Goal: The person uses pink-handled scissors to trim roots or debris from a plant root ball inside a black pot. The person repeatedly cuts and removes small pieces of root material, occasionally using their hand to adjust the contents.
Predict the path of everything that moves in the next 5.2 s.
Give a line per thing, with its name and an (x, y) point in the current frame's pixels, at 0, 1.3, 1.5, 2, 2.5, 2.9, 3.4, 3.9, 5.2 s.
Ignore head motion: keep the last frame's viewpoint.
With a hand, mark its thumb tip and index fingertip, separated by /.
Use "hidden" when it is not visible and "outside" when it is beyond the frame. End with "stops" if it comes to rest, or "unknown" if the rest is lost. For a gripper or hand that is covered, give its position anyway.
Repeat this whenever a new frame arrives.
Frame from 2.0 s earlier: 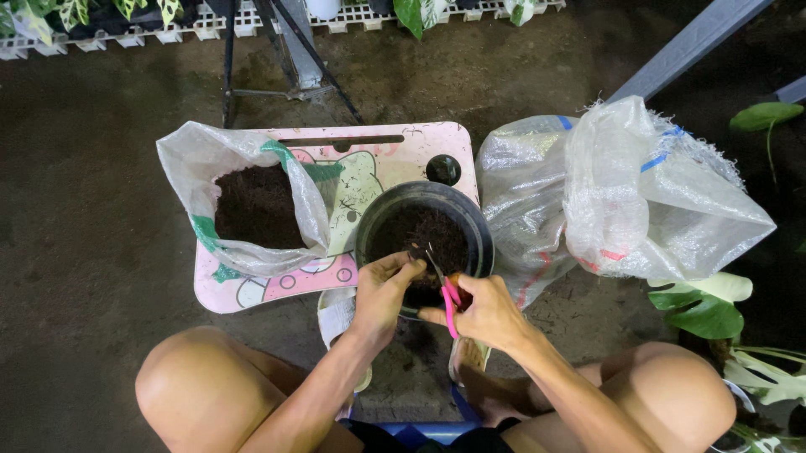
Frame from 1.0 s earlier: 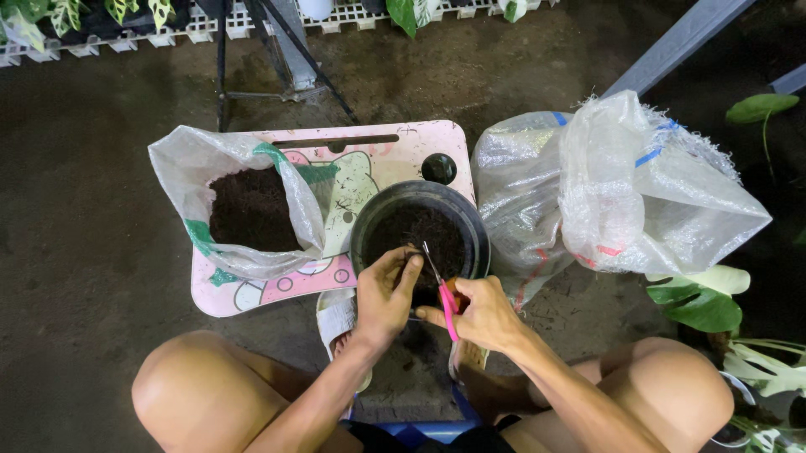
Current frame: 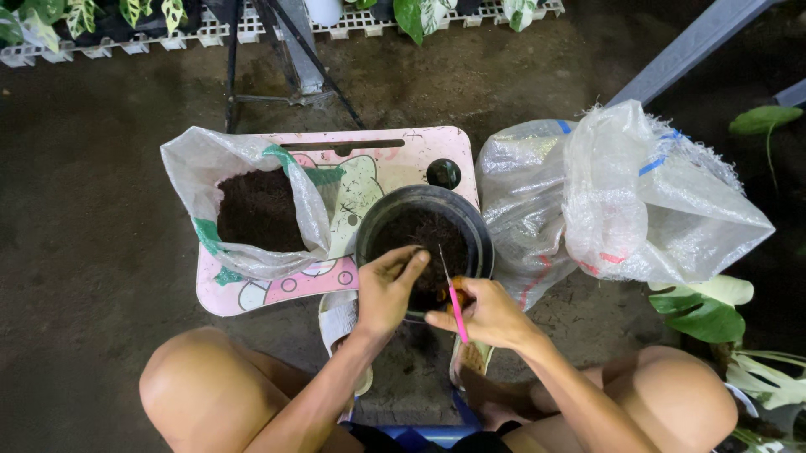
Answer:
right hand: (431, 324)/(449, 302) (424, 318)/(452, 307) (431, 318)/(452, 304) (425, 329)/(451, 309) (425, 323)/(460, 315) (426, 320)/(458, 317) (421, 322)/(455, 305) (424, 320)/(455, 312) (421, 321)/(444, 302)

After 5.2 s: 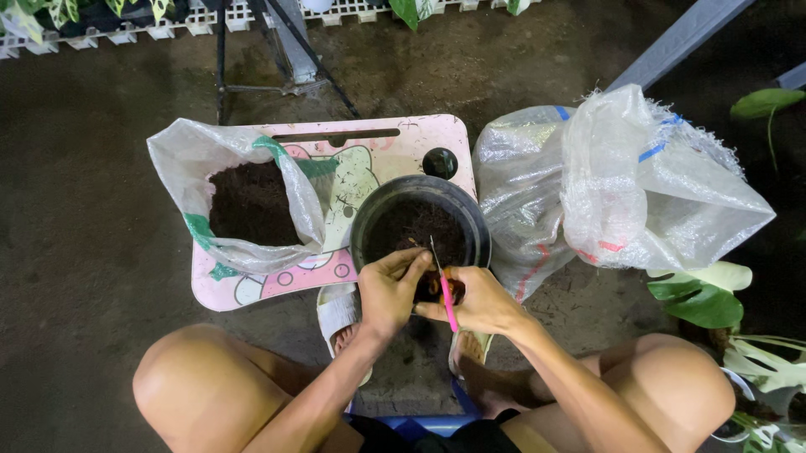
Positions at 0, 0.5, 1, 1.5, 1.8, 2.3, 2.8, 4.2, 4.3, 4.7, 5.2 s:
pink-handled scissors: (443, 282) (445, 282) (450, 280) (443, 283) (443, 282) (444, 283) (459, 264) (529, 237) (528, 237) (528, 243) (493, 264)
clump of dark roots: (422, 250) (421, 251) (416, 250) (422, 249) (421, 248) (420, 249) (400, 246) hidden hidden hidden hidden
left hand: (424, 257)/(422, 251) (424, 258)/(425, 254) (414, 248)/(415, 239) (425, 258)/(424, 251) (424, 255)/(423, 250) (424, 258)/(421, 255) (404, 244)/(401, 240) (438, 223)/(401, 194) (442, 242)/(403, 198) (421, 242)/(431, 232) (421, 210)/(418, 205)
right hand: (421, 314)/(444, 295) (424, 314)/(447, 299) (425, 307)/(444, 305) (419, 314)/(448, 306) (422, 313)/(453, 303) (424, 314)/(461, 313) (443, 289)/(460, 289) (500, 243)/(511, 241) (499, 244)/(511, 242) (498, 249)/(513, 246) (471, 284)/(490, 278)

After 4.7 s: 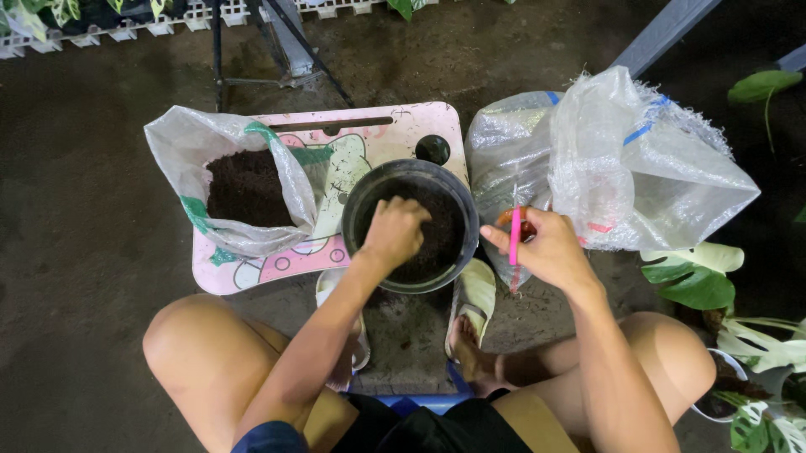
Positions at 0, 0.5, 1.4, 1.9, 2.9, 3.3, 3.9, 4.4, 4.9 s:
pink-handled scissors: (515, 225) (482, 248) (447, 258) (435, 250) (434, 244) (432, 247) (426, 252) stops
clump of dark roots: hidden (401, 206) (413, 229) (405, 233) (409, 241) (401, 239) (395, 245) (408, 241) (402, 240)
left hand: (414, 230)/(424, 221) (412, 198)/(410, 193) (411, 221)/(408, 217) (402, 221)/(397, 219) (407, 240)/(404, 238) (404, 239)/(400, 225) (404, 239)/(400, 232) (408, 232)/(404, 227) (403, 231)/(401, 227)
right hand: (485, 232)/(501, 230) (460, 267)/(479, 262) (422, 283)/(440, 279) (414, 265)/(442, 281) (414, 259)/(432, 269) (410, 269)/(426, 270) (406, 273)/(436, 279) (406, 282)/(422, 280) (408, 280)/(436, 283)

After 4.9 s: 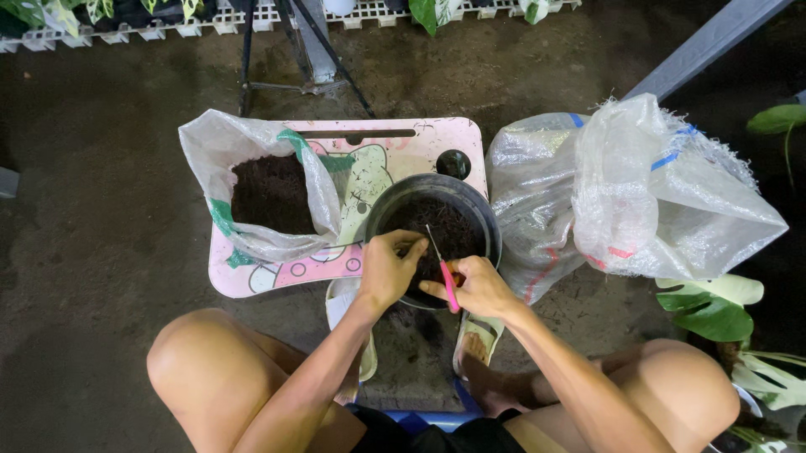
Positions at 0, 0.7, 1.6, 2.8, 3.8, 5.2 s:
right hand: (424, 290)/(451, 295) (425, 290)/(447, 290) (430, 291)/(461, 295) (427, 284)/(449, 289) (431, 283)/(462, 292) (433, 299)/(471, 297)

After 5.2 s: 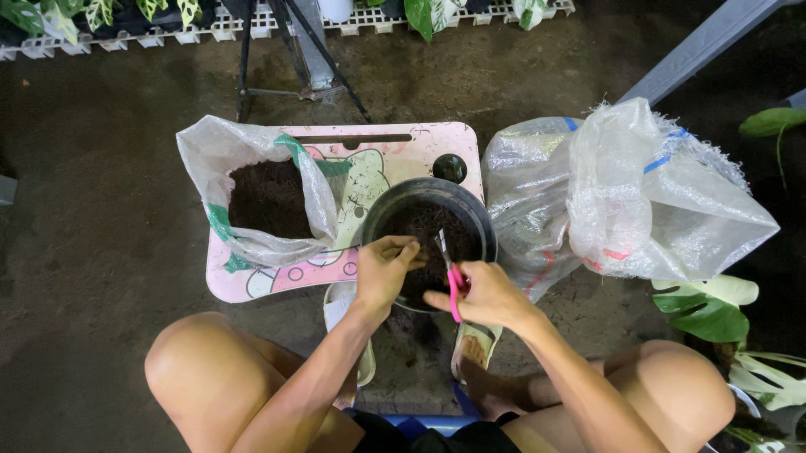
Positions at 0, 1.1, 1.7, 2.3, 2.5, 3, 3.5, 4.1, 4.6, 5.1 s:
pink-handled scissors: (451, 273) (450, 276) (450, 268) (446, 279) (446, 276) (443, 269) (461, 265) (464, 257) (668, 384) (739, 342)
clump of dark roots: (422, 254) (431, 253) (429, 253) (428, 257) (427, 260) (420, 252) (416, 243) (427, 275) (381, 255) (410, 224)
left hand: (414, 243)/(417, 240) (427, 246)/(427, 245) (426, 247)/(431, 251) (425, 251)/(425, 248) (427, 258)/(426, 252) (421, 251)/(417, 246) (415, 248)/(420, 235) (446, 277)/(442, 265) (404, 255)/(390, 262) (424, 226)/(421, 216)
right hand: (429, 300)/(467, 297) (426, 301)/(442, 296) (428, 289)/(441, 295) (427, 306)/(447, 304) (427, 304)/(452, 300) (429, 295)/(457, 288) (445, 295)/(459, 282) (457, 278)/(461, 255) (667, 381)/(667, 370) (717, 341)/(735, 342)

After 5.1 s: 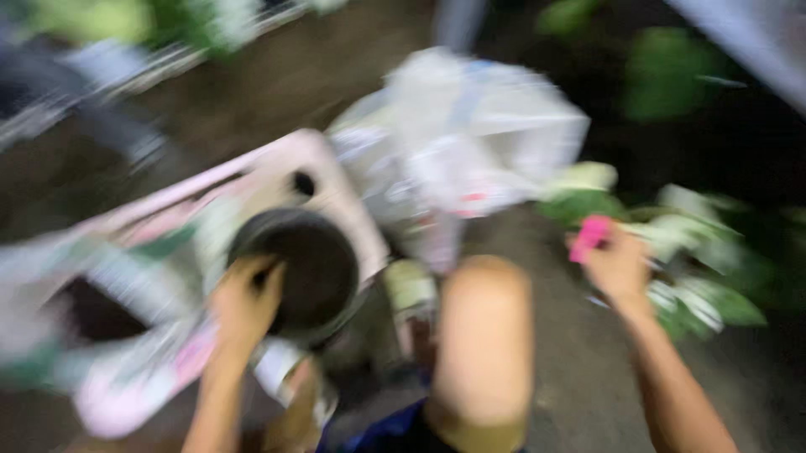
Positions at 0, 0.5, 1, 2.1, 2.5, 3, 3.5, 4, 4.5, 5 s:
pink-handled scissors: (588, 238) (416, 263) (380, 246) (348, 296) (331, 299) (330, 305) (328, 312) (334, 319) (341, 323) (336, 309)
clump of dark roots: hidden hidden hidden (280, 285) (286, 302) (289, 297) (303, 294) (294, 303) (300, 301) (293, 298)
left hand: (277, 269)/(270, 260) (335, 289)/(314, 244) (301, 268)/(298, 268) (282, 288)/(281, 279) (289, 302)/(288, 295) (292, 297)/(290, 286) (303, 296)/(304, 294) (297, 303)/(295, 297) (300, 313)/(298, 303) (296, 306)/(289, 294)
right hand: (573, 245)/(587, 239) (400, 287)/(397, 255) (364, 270)/(372, 249) (340, 328)/(351, 309) (324, 325)/(351, 315) (319, 337)/(341, 327) (317, 339)/(350, 329) (325, 347)/(352, 344) (326, 329)/(340, 346) (323, 334)/(345, 337)

